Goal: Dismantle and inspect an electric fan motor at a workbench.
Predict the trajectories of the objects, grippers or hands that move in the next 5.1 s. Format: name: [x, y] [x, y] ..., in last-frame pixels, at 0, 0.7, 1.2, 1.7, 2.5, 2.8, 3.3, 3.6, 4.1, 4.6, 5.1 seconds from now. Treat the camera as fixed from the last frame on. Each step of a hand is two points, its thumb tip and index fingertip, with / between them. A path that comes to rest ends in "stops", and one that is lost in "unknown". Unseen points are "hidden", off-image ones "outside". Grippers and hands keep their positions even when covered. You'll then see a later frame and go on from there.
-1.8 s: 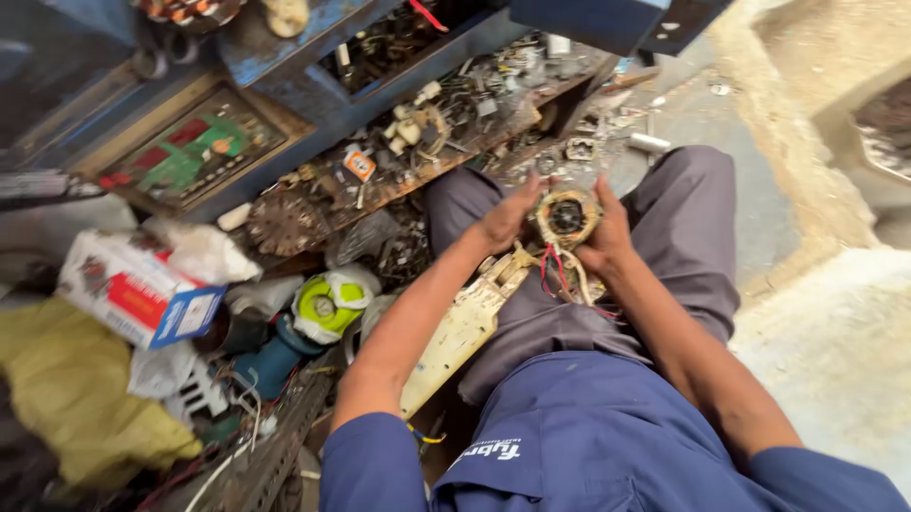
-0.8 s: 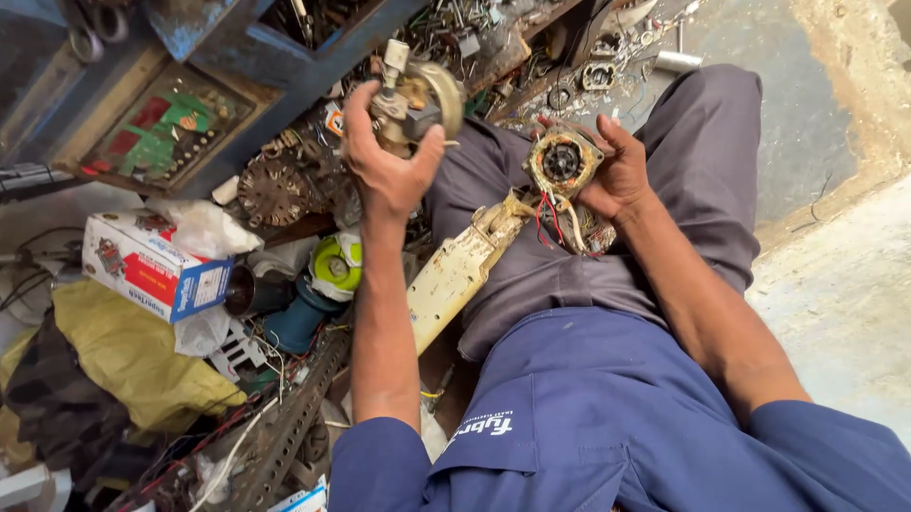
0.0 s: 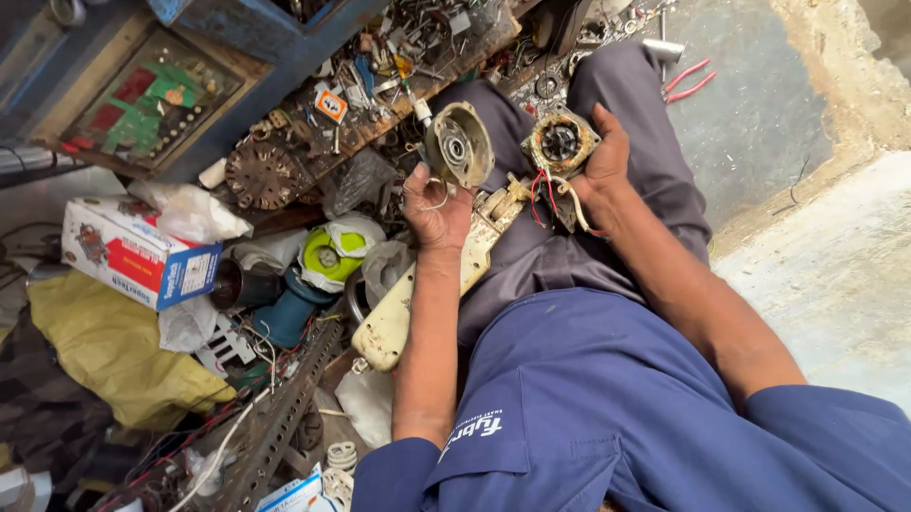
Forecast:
open fan motor with red wires and cream mounting arm: [559, 144] [545, 133] [519, 143] [521, 143] [513, 143] [511, 147] [516, 143] stops
metal motor end cover with white gearbox: [455, 145] [459, 174] [451, 164] [427, 147] [455, 167] [425, 130] [450, 140] [483, 149] [501, 144] [412, 103] [382, 84]
left hand: [421, 166]/[440, 145] [426, 205]/[421, 180] [416, 197]/[421, 176] [381, 182]/[401, 162] [403, 193]/[424, 122] [381, 171]/[410, 120] [442, 186]/[411, 115] [449, 196]/[456, 121] [476, 190]/[479, 111] [410, 146]/[355, 99] [378, 123]/[341, 57]
right hand: [600, 102]/[555, 108] [554, 92]/[550, 100] [538, 160]/[533, 148] [537, 198]/[503, 186] [530, 161]/[521, 136] [529, 160]/[526, 129] [527, 147]/[515, 139] [518, 159]/[509, 158] [526, 146]/[519, 153] [556, 147]/[561, 111] [543, 173]/[481, 120]

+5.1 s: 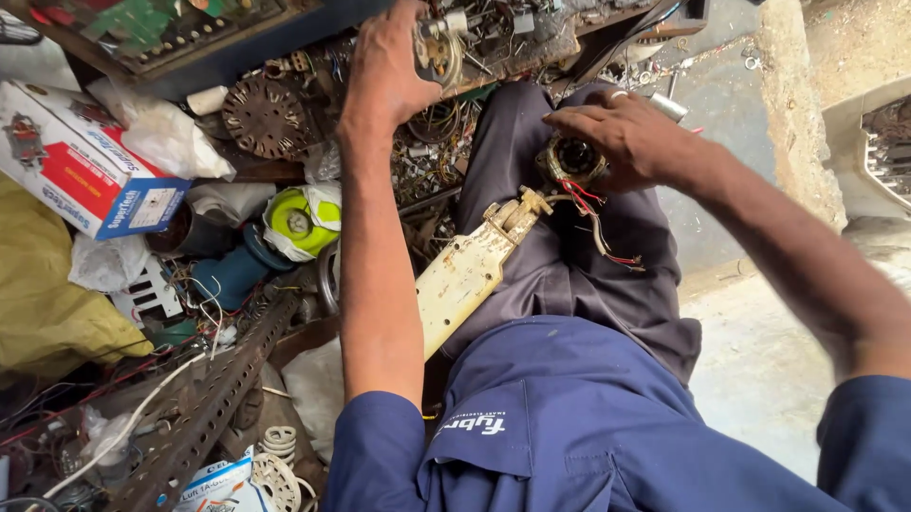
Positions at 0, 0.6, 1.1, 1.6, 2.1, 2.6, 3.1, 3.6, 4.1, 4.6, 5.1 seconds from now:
open fan motor with red wires and cream mounting arm: [575, 154] [583, 157] [579, 159] [582, 149] [591, 153] [592, 150] [595, 157] [585, 158] [585, 152] stops
metal motor end cover with white gearbox: [436, 50] [429, 66] [407, 59] [407, 57] [400, 55] [400, 55] [400, 55] [400, 55] [422, 10] [516, 138] [524, 140]
left hand: [434, 88]/[419, 6] [427, 91]/[400, 29] [401, 81]/[382, 43] [409, 58]/[398, 39] [601, 182]/[592, 117] [589, 189]/[579, 111] [596, 186]/[580, 101] [416, 89]/outside [395, 54]/outside [446, 148]/[507, 49] [454, 170]/[518, 67]
right hand: [590, 183]/[549, 115] [602, 180]/[550, 136] [597, 180]/[550, 134] [638, 153]/[615, 98] [631, 125]/[622, 120] [601, 103]/[613, 125] [631, 113]/[589, 124] [637, 110]/[593, 119] [634, 106]/[595, 113] [623, 108]/[588, 115] [620, 109]/[588, 117]

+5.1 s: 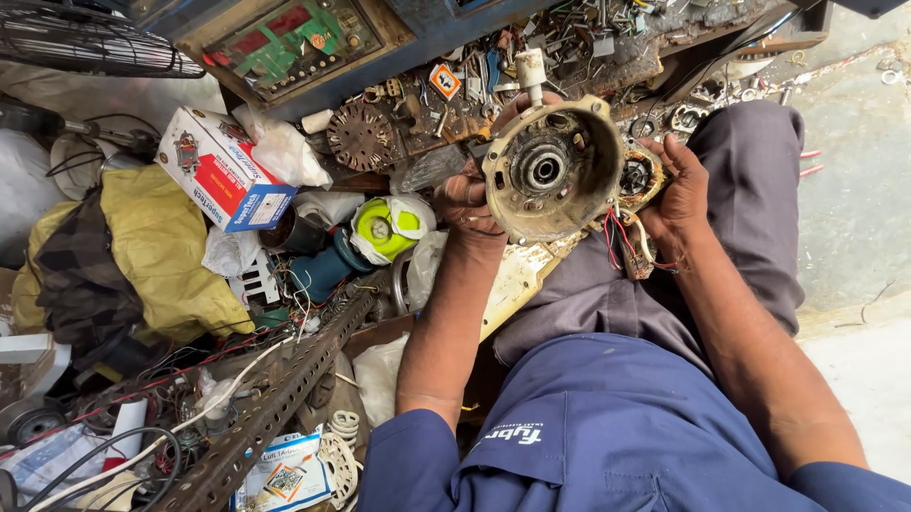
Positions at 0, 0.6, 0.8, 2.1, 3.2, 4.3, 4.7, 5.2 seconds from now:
open fan motor with red wires and cream mounting arm: [636, 176] [639, 181] [639, 180] [636, 178] [635, 191] [624, 191] [635, 192] [631, 192]
metal motor end cover with white gearbox: [551, 168] [519, 104] [468, 93] [457, 92] stops
left hand: [477, 193]/[542, 104] [521, 144]/[492, 79] [474, 120]/[446, 77] [650, 205]/[630, 125] [655, 215]/[640, 151] [645, 216]/[629, 153] stops
right hand: [673, 136]/[641, 143] [682, 141]/[649, 146] [684, 142]/[652, 148] [734, 144]/[643, 146] [685, 144]/[631, 153] [662, 160]/[644, 151] [684, 164]/[674, 149] [663, 157]/[668, 145]

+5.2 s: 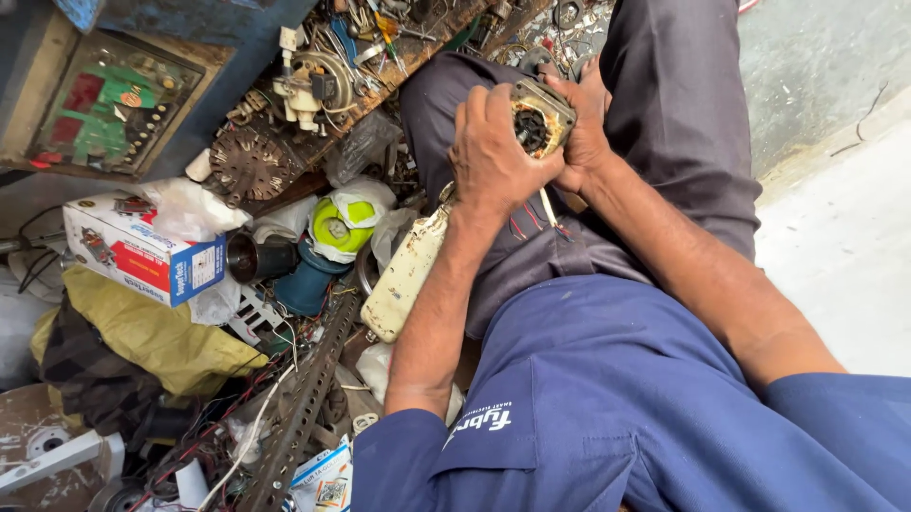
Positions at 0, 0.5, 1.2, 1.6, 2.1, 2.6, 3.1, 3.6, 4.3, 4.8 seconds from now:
open fan motor with red wires and cream mounting arm: [537, 124] [546, 133] [535, 138] [536, 136] [541, 139] [545, 135] [548, 156] [531, 149] [542, 130] [555, 115]
left hand: [556, 148]/[510, 88] [537, 165]/[539, 88] [494, 146]/[473, 77] [578, 164]/[500, 112] [555, 165]/[511, 98] [558, 173]/[519, 89] [549, 202]/[480, 114] [549, 153]/[499, 110] [527, 154]/[467, 80] [539, 132]/[534, 127]
right hand: [552, 73]/[561, 46] [548, 73]/[518, 88] [563, 80]/[537, 73] [557, 82]/[555, 57] [564, 82]/[543, 67] [573, 81]/[533, 99] [569, 98]/[536, 101] [558, 105]/[513, 136] [564, 77]/[528, 88] [569, 71]/[537, 78]

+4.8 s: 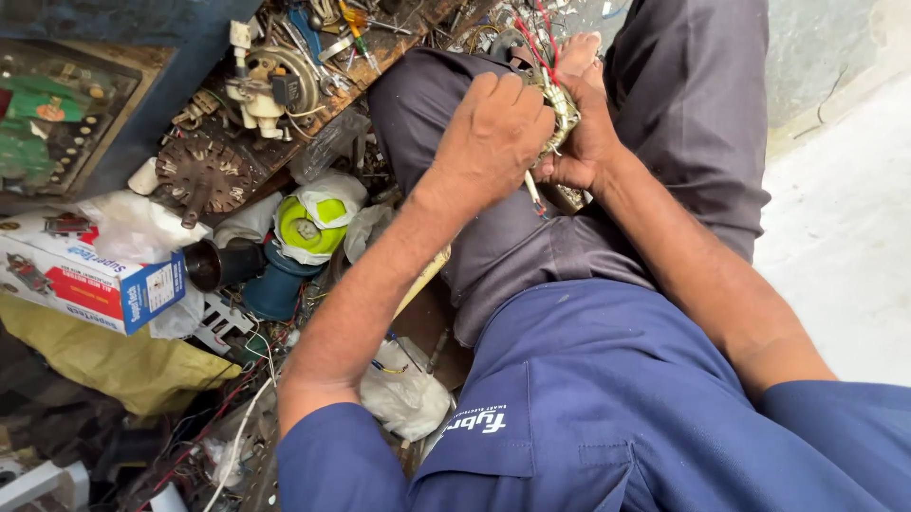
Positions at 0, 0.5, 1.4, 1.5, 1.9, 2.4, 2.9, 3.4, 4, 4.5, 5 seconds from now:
open fan motor with red wires and cream mounting arm: [548, 117] [531, 110] [526, 114] [532, 111] [522, 114] [528, 117] [538, 117] [525, 118] stops
left hand: [534, 137]/[530, 132] [555, 141]/[526, 129] [520, 127]/[518, 126] [526, 132]/[512, 104] [516, 167]/[524, 136] [537, 149]/[533, 155] [502, 177]/[500, 142] [518, 171]/[536, 141] [533, 164]/[527, 142] [539, 163]/[536, 166] [502, 165]/[510, 142]
right hand: [560, 67]/[525, 75] [566, 71]/[562, 36] [556, 79]/[531, 70] [559, 83]/[530, 74] [558, 82]/[529, 73] [558, 78]/[528, 74] [565, 71]/[533, 66] [558, 77]/[529, 80] [549, 77]/[515, 75] stops

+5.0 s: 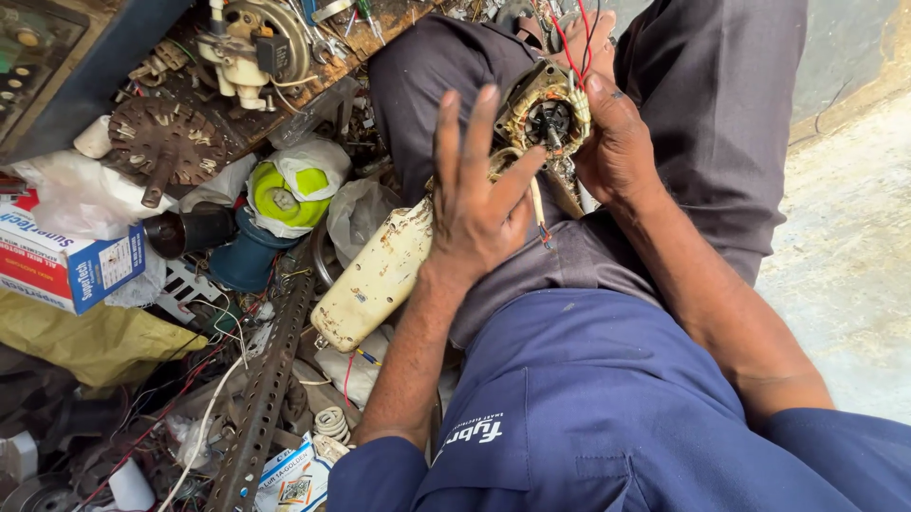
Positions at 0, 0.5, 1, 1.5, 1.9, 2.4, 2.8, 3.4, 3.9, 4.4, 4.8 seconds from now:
open fan motor with red wires and cream mounting arm: [548, 119] [550, 114] [555, 106] [556, 106] [558, 105] [558, 107] [550, 130] [552, 115] [559, 124] [550, 97] [554, 100]
left hand: [523, 171]/[537, 149] [526, 167]/[533, 126] [564, 141]/[554, 126] [573, 139]/[564, 118] [573, 139]/[572, 120] [578, 142]/[558, 123] [508, 142]/[508, 109] [549, 165]/[569, 142] [562, 169]/[571, 138] [292, 138]/[242, 109] outside
right hand: [595, 76]/[555, 71] [600, 74]/[561, 70] [602, 70]/[572, 77] [603, 73]/[572, 79] [604, 74]/[570, 76] [604, 75]/[574, 82] [599, 84]/[558, 74] [592, 83]/[562, 86] [596, 83]/[560, 60] [591, 61]/[571, 69] [589, 64]/[567, 76]

